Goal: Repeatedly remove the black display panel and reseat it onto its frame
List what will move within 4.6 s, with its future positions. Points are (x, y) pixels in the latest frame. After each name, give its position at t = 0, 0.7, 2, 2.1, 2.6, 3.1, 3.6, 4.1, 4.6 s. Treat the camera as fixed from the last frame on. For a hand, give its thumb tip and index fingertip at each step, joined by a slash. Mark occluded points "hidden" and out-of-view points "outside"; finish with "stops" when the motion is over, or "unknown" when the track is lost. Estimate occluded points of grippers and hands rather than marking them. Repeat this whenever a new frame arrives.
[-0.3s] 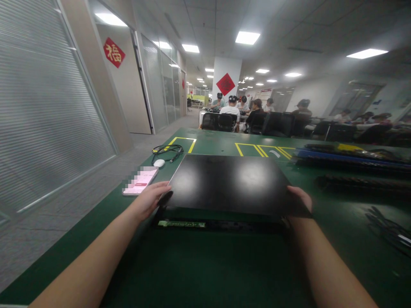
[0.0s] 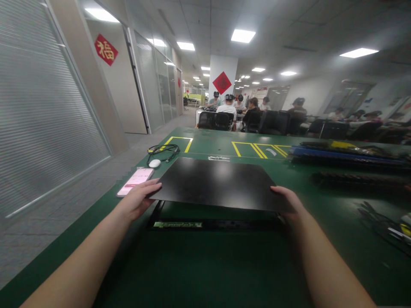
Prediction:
black display panel: (220, 182) (211, 180) (214, 185) (214, 185) (215, 186) stops
left hand: (162, 185)/(164, 180) (159, 186)/(162, 175) (169, 191)/(171, 182) (169, 190)/(173, 182) (170, 191)/(172, 182) (170, 191)/(173, 182) (170, 192)/(173, 184) (171, 193)/(169, 179) (170, 194)/(170, 180)
right hand: (270, 190)/(268, 187) (273, 184)/(267, 180) (280, 182)/(272, 182) (280, 182)/(272, 182) (276, 183)/(268, 185) (274, 184)/(267, 187) (272, 186)/(267, 190) (268, 193)/(266, 195) (269, 193)/(267, 195)

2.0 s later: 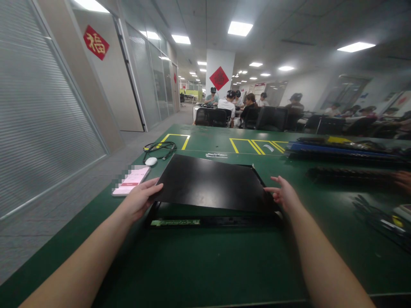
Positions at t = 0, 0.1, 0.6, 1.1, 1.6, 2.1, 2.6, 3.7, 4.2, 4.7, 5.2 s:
left hand: (166, 189)/(168, 179) (166, 188)/(169, 179) (167, 189)/(169, 180) (167, 189)/(169, 180) (167, 190)/(170, 182) (168, 191)/(166, 177) (167, 192)/(167, 178) (168, 190)/(168, 177) (168, 188)/(170, 176) (168, 192)/(167, 184) (168, 195)/(168, 188)
right hand: (277, 177)/(270, 178) (277, 178)/(270, 178) (273, 179)/(266, 181) (271, 179)/(264, 183) (269, 182)/(264, 186) (266, 189)/(264, 191) stops

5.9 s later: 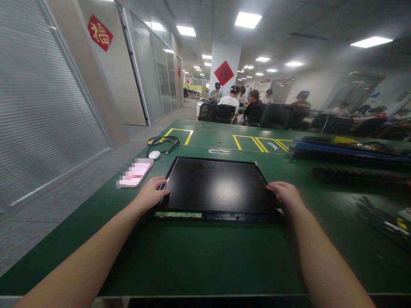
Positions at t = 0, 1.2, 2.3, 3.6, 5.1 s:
left hand: (169, 191)/(171, 185) (164, 208)/(173, 187) (165, 206)/(172, 200) (165, 188)/(165, 185) (162, 192)/(169, 181)
right hand: (271, 186)/(267, 186) (269, 186)/(267, 187) (270, 187)/(267, 188) (272, 194)/(265, 189) (269, 196)/(264, 187)

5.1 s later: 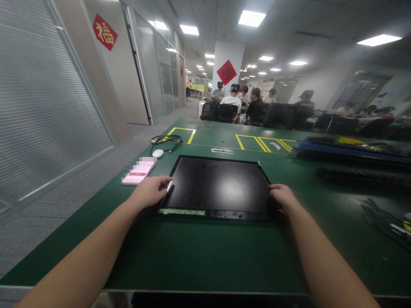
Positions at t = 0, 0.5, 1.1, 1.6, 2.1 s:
left hand: (166, 190)/(172, 180) (167, 188)/(167, 182) (168, 181)/(170, 173) (169, 179)/(169, 169) (174, 177)/(173, 169)

